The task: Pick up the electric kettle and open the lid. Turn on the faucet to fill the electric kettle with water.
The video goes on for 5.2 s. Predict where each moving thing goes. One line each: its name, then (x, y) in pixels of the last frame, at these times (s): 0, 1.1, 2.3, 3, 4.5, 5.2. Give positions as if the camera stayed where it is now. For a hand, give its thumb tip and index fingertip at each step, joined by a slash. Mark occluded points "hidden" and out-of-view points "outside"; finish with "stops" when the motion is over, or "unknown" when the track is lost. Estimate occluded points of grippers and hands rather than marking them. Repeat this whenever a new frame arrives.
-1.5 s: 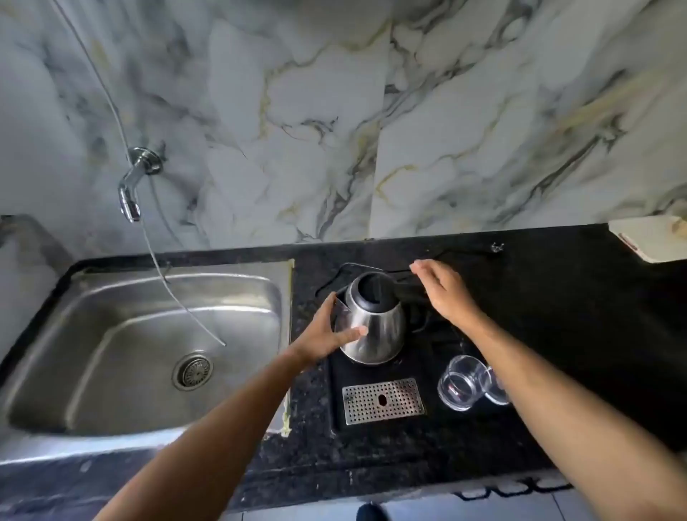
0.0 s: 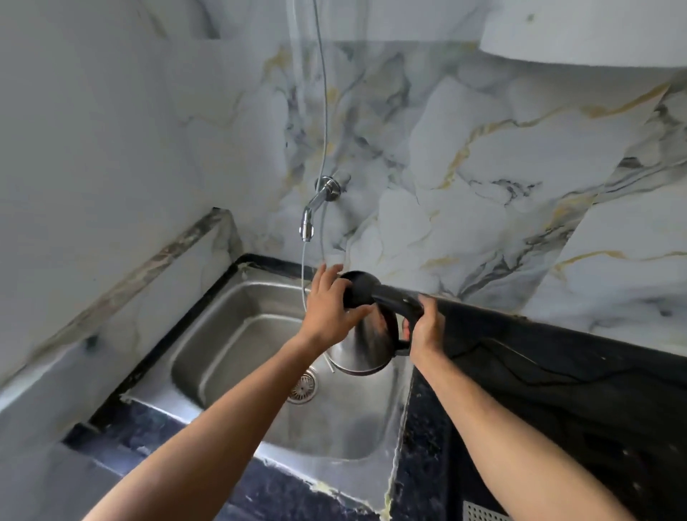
stainless steel electric kettle: (363, 327) (319, 295) (312, 287) stops
left hand: (370, 304)/(350, 284) (316, 229)/(305, 230) (309, 215)/(306, 229) (288, 188)/(306, 228) (305, 215)/(305, 230) (315, 229)/(301, 231)
right hand: (417, 298)/(407, 313) (365, 270)/(353, 284) (362, 260)/(351, 274) stops

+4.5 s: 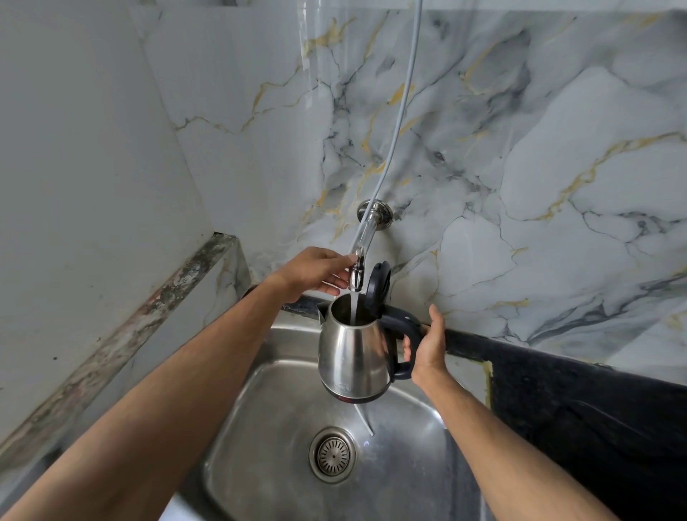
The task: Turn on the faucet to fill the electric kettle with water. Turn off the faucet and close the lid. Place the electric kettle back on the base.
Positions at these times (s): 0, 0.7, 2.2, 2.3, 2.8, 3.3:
stainless steel electric kettle: (356, 350) (356, 349) (492, 440) (533, 462) outside outside
left hand: (355, 257)/(351, 273) (368, 275)/(346, 275) (501, 404)/(490, 367) (552, 412)/(520, 362) (678, 486)/outside (679, 520)/outside
right hand: (428, 308)/(409, 332) (426, 307)/(408, 329) (601, 388)/(558, 413) (651, 401)/(608, 429) outside outside

